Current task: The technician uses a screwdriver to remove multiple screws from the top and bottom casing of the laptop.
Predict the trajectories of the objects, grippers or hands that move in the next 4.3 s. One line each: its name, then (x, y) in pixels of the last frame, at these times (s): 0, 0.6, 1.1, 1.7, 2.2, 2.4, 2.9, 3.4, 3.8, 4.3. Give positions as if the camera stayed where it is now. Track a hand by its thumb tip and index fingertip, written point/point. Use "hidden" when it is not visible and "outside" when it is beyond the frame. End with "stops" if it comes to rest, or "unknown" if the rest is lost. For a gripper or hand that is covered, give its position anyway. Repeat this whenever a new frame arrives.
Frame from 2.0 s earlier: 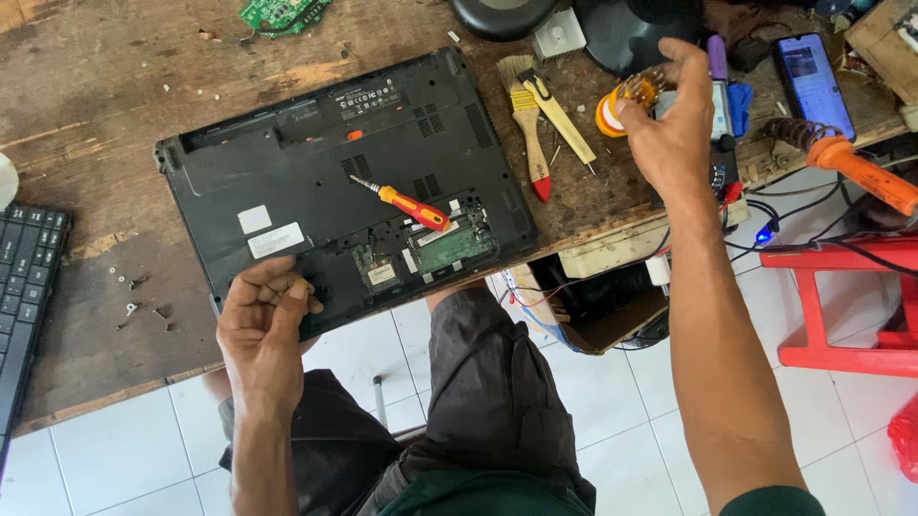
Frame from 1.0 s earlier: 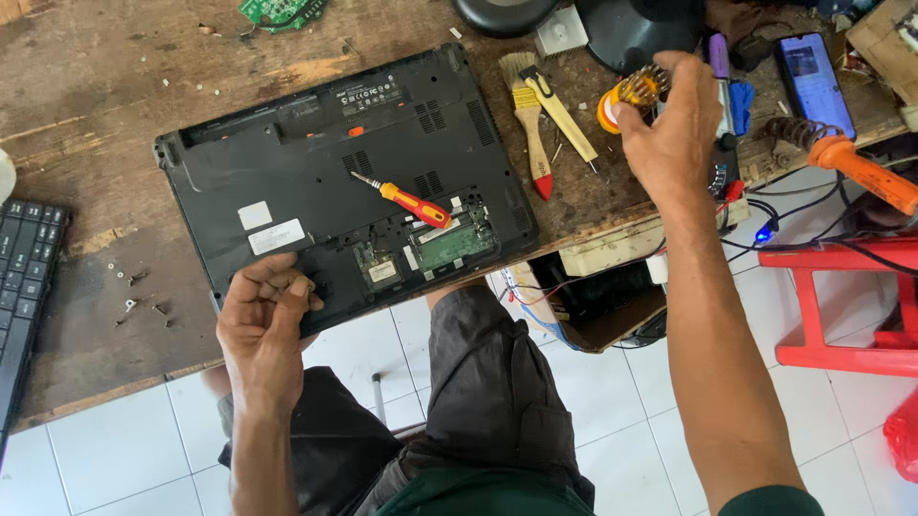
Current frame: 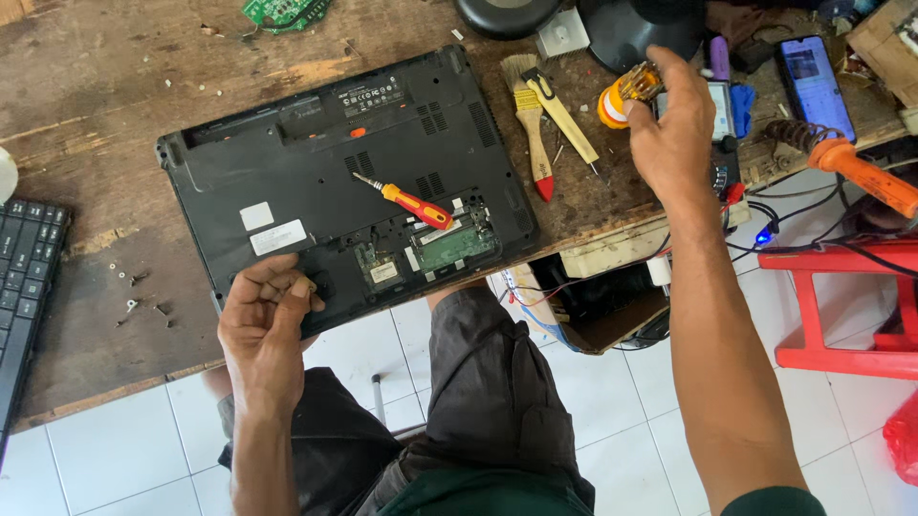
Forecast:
orange screwdriver bit holder: (628, 96) (624, 92) (604, 103) stops
silver screwdriver bit: (361, 178) (361, 178) (361, 178) (361, 178) (361, 178) (361, 178) (361, 178) (361, 178) (361, 178) (340, 170)
left hand: (299, 283)/(293, 262) (300, 284)/(292, 263) (302, 285)/(287, 259) (302, 281)/(293, 250) (293, 283)/(280, 254) (292, 286)/(269, 257) (301, 296)/(282, 273) (310, 300)/(312, 282) (279, 296)/(292, 288) (272, 292)/(290, 287)
right hand: (633, 103)/(654, 48) (643, 92)/(656, 77) (628, 87)/(636, 86) (307, 296)/(292, 288) (303, 295)/(303, 293) (304, 294)/(307, 291) (305, 301)/(310, 300) (303, 308)/(305, 307) (340, 201)/(351, 182) (356, 171)/(361, 173)

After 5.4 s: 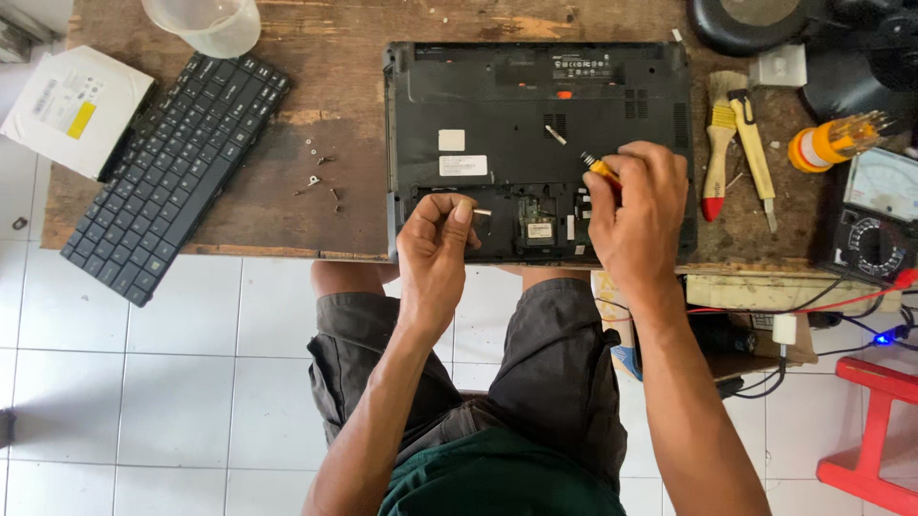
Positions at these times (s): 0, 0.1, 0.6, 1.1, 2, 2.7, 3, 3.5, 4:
red and yellow screwdriver: (614, 181) (619, 177) (540, 229) (539, 236) (539, 235) (533, 238) (532, 238) (527, 222) (527, 206)
silver screwdriver bit: (482, 212) (488, 214) (483, 213) (487, 221) (485, 223) (480, 219) (481, 219) (483, 200) (506, 169)
left hand: (460, 205)/(472, 209) (467, 207)/(479, 213) (460, 207)/(471, 213) (467, 208)/(474, 218) (464, 213)/(486, 215) (462, 209)/(475, 199) (464, 209)/(461, 188) (412, 199)/(406, 177) (485, 230)/(484, 225)
right hand: (590, 172)/(605, 167) (602, 168)/(604, 159) (516, 229)/(519, 210) (515, 232)/(511, 215) (518, 233)/(524, 217) (513, 233)/(516, 218) (514, 232)/(516, 217) (535, 225)/(533, 206) (544, 200)/(555, 172)

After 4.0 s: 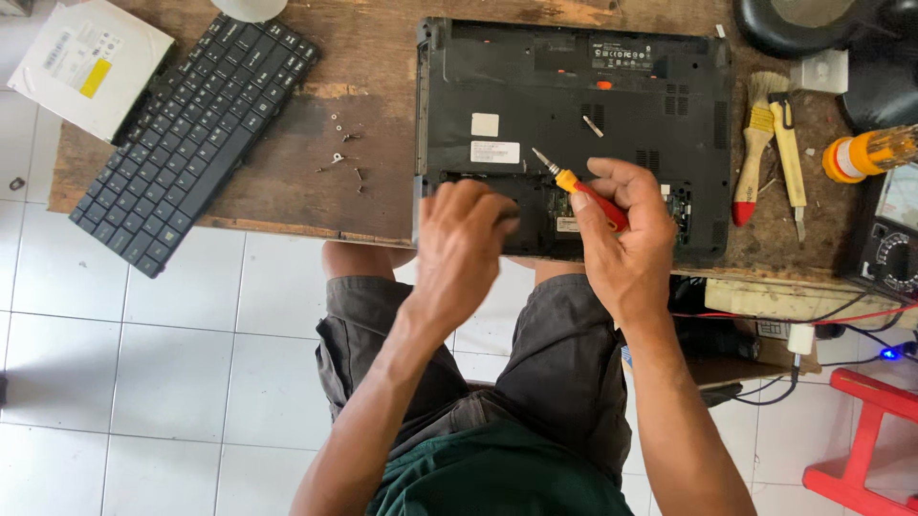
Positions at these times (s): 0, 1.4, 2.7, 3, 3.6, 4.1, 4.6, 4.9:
red and yellow screwdriver: (590, 198) (599, 226) (580, 227) (576, 226) (590, 231) (614, 211) (559, 222) (549, 239)
silver screwdriver bit: (541, 158) (540, 204) (523, 209) (521, 207) (532, 210) (595, 148) (550, 164) (523, 195)
left hand: (511, 220)/(511, 214) (501, 215)/(492, 218) (474, 213)/(479, 210) (497, 215)/(490, 209) (495, 209)/(486, 215) (468, 189)/(472, 177) (483, 206)/(484, 197) (479, 206)/(482, 175)
right hand: (579, 192)/(592, 164) (585, 228)/(584, 213) (563, 231)/(571, 207) (560, 227)/(567, 203) (575, 232)/(582, 209) (626, 197)/(626, 192) (528, 216)/(534, 181) (506, 219)/(511, 202)

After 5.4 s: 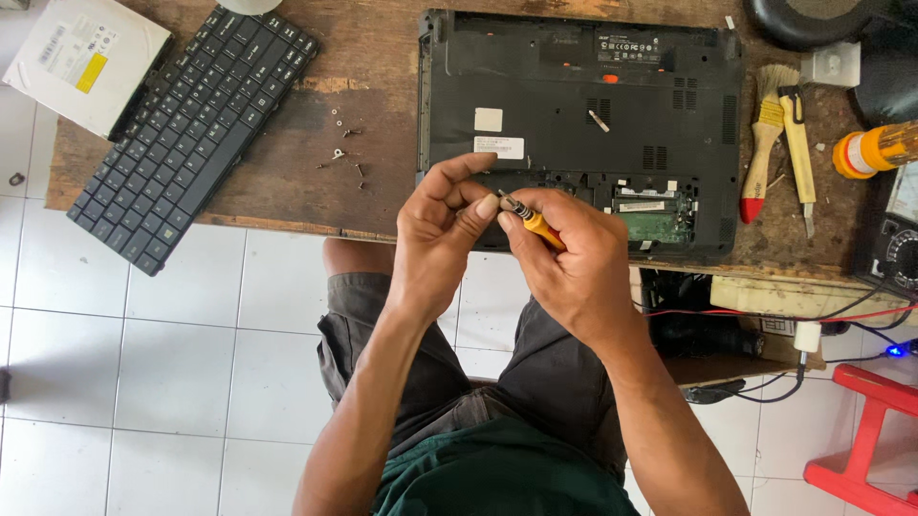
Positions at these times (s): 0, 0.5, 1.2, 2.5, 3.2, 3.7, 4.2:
red and yellow screwdriver: (545, 234) (587, 192) (581, 148) (540, 245) (526, 206) (511, 191) (494, 188)
silver screwdriver bit: (505, 198) (558, 154) (548, 116) (505, 219) (491, 180) (479, 169) (464, 168)
left hand: (493, 200)/(488, 155) (495, 210)/(492, 205) (491, 210)/(488, 206) (490, 242)/(493, 202) (480, 213)/(479, 178) (469, 199)/(429, 156) (467, 206)/(442, 172)
right hand: (510, 210)/(505, 201) (556, 179)/(561, 175) (553, 145)/(560, 131) (507, 240)/(510, 236) (498, 210)/(499, 207) (495, 187)/(500, 176) (489, 193)/(494, 180)

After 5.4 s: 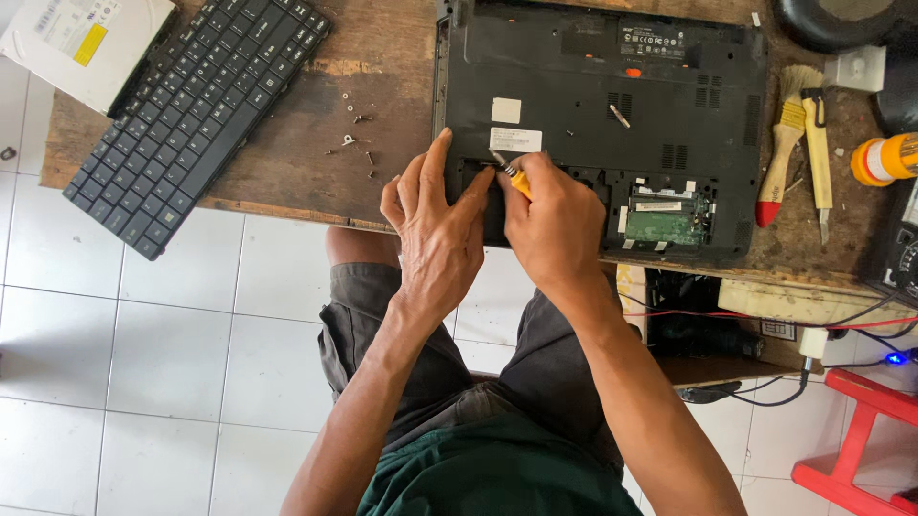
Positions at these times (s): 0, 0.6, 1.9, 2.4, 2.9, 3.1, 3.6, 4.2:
red and yellow screwdriver: (524, 186) (587, 167) (559, 163) (556, 169) (553, 171) (543, 173) (539, 169) (538, 168)
silver screwdriver bit: (499, 159) (528, 137) (506, 166) (505, 173) hidden hidden hidden hidden
left hand: (479, 196)/(490, 174) (475, 195)/(492, 174) (486, 194)/(487, 177) (491, 188)/(488, 174) (497, 180)/(500, 171) (495, 177)/(500, 176) (491, 187)/(499, 178) (494, 187)/(500, 178)
right hand: (502, 175)/(517, 171) (578, 175)/(560, 158) (544, 159)/(542, 152) (541, 168)/(537, 159) (539, 170)/(538, 162) (532, 172)/(525, 163) (528, 167)/(522, 160) (526, 167)/(519, 160)

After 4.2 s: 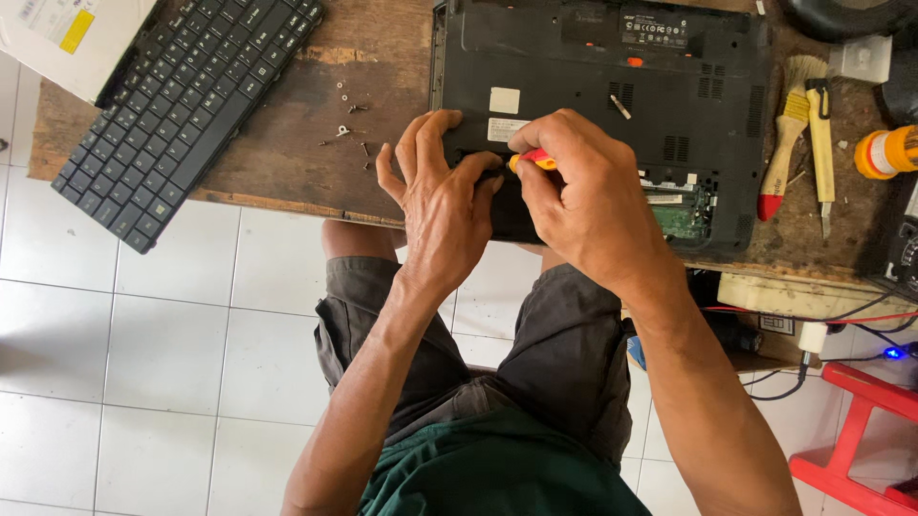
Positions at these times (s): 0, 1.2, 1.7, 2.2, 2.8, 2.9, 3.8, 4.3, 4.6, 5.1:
red and yellow screwdriver: (536, 159) (527, 134) (517, 127) (517, 127) (516, 123) (516, 121) hidden hidden hidden (505, 131)
left hand: (492, 179)/(498, 170) (495, 166)/(494, 165) (507, 158)/(518, 138) (511, 155)/(521, 139) (505, 156)/(519, 138) (504, 157)/(512, 151) (506, 164)/(503, 174) (501, 156)/(491, 177) stops
right hand: (524, 159)/(517, 151) (492, 146)/(519, 134) (493, 148)/(514, 104) (512, 139)/(532, 122) (497, 146)/(532, 120) (492, 136)/(548, 130) (467, 124)/(543, 133) (487, 131)/(529, 136) stops

